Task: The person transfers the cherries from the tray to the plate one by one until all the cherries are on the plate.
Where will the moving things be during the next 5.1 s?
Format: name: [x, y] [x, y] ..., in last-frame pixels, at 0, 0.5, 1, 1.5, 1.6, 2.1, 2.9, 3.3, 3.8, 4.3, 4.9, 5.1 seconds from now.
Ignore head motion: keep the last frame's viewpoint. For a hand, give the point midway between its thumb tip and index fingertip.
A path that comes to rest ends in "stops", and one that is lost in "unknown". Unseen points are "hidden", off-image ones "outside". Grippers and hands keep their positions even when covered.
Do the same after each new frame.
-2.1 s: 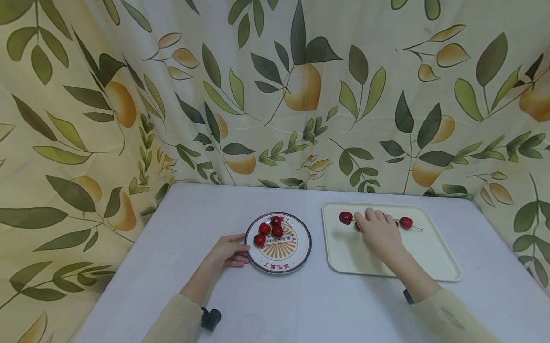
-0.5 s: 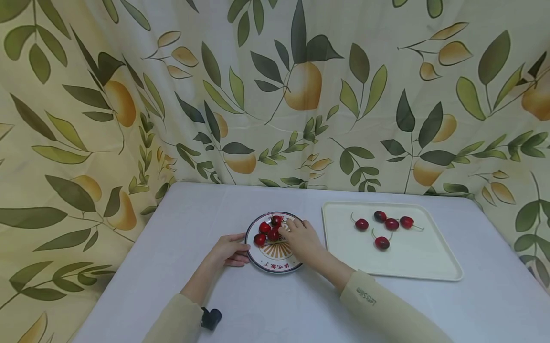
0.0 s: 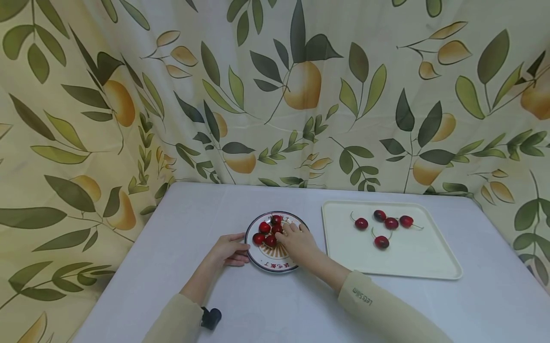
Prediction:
right hand: [290, 241] [292, 239] [306, 233] [329, 232] [336, 230] [372, 225] [411, 224] [421, 222] [427, 226] [427, 230] [422, 229] [422, 229]

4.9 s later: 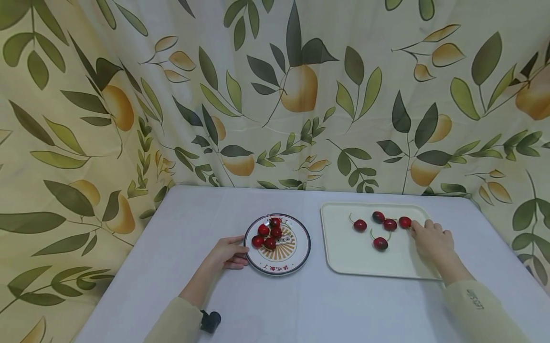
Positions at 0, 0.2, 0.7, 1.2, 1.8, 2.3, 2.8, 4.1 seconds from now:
red cherry: [405, 223] [405, 223] [400, 210] [373, 200] [325, 208] [290, 226] [270, 242] [263, 254]
right hand: [421, 230] [421, 230] [418, 220] [395, 211] [348, 217] [312, 231] [291, 244] [282, 255]

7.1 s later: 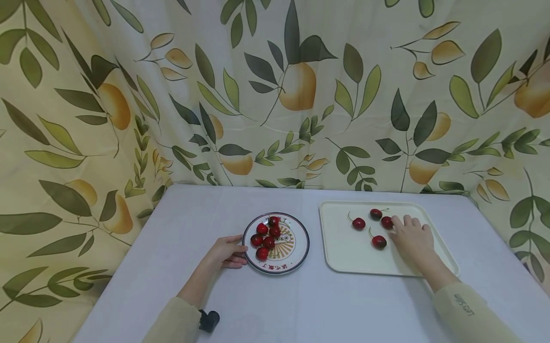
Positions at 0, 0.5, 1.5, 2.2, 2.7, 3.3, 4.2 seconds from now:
red cherry: [388, 223] [388, 223] [386, 224] [365, 211] [328, 217] [295, 223] [286, 228]
right hand: [400, 229] [405, 230] [404, 228] [384, 216] [347, 220] [314, 224] [301, 224]

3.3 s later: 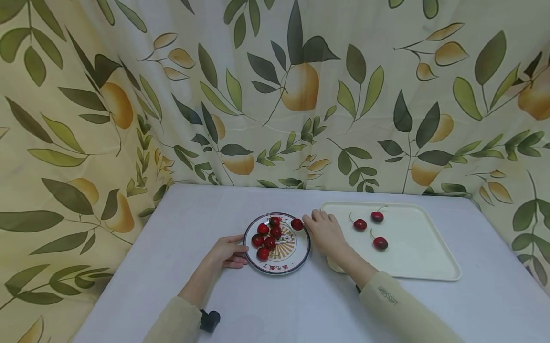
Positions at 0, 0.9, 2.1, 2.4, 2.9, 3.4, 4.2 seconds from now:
right hand: [315, 225] [302, 225] [351, 212] [374, 208] [390, 213] [393, 217] [397, 221]

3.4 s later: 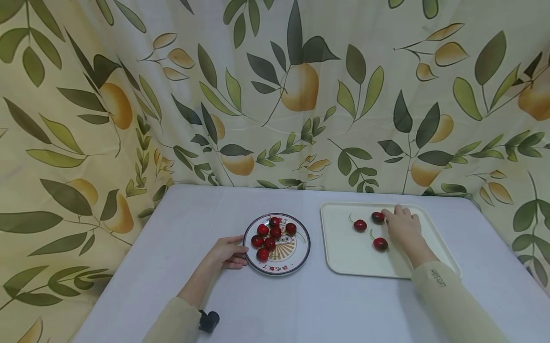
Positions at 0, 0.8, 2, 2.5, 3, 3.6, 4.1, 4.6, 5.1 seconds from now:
dark red cherry: [377, 217] [378, 218] [376, 202] [346, 197] [310, 209] [289, 229] [285, 239] stops
right hand: [393, 218] [397, 221] [394, 211] [367, 206] [332, 216] [309, 234] [306, 241] [306, 240] [319, 230]

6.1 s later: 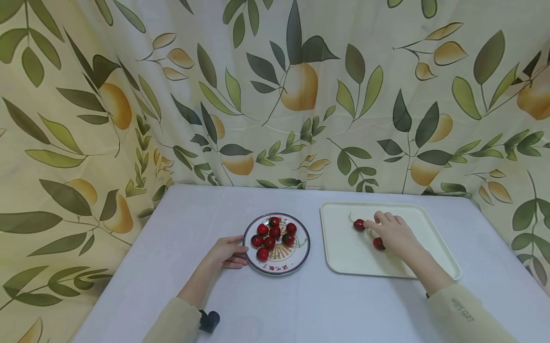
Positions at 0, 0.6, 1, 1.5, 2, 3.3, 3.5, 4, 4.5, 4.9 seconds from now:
dark red cherry: [378, 244] [378, 244] [382, 245] [380, 244] [380, 242] [315, 230] [304, 237] [288, 245] [284, 248] [284, 248]
right hand: [383, 230] [386, 234] [390, 235] [393, 236] [394, 238] [332, 230] [321, 234] [305, 242] [300, 245] [301, 246]

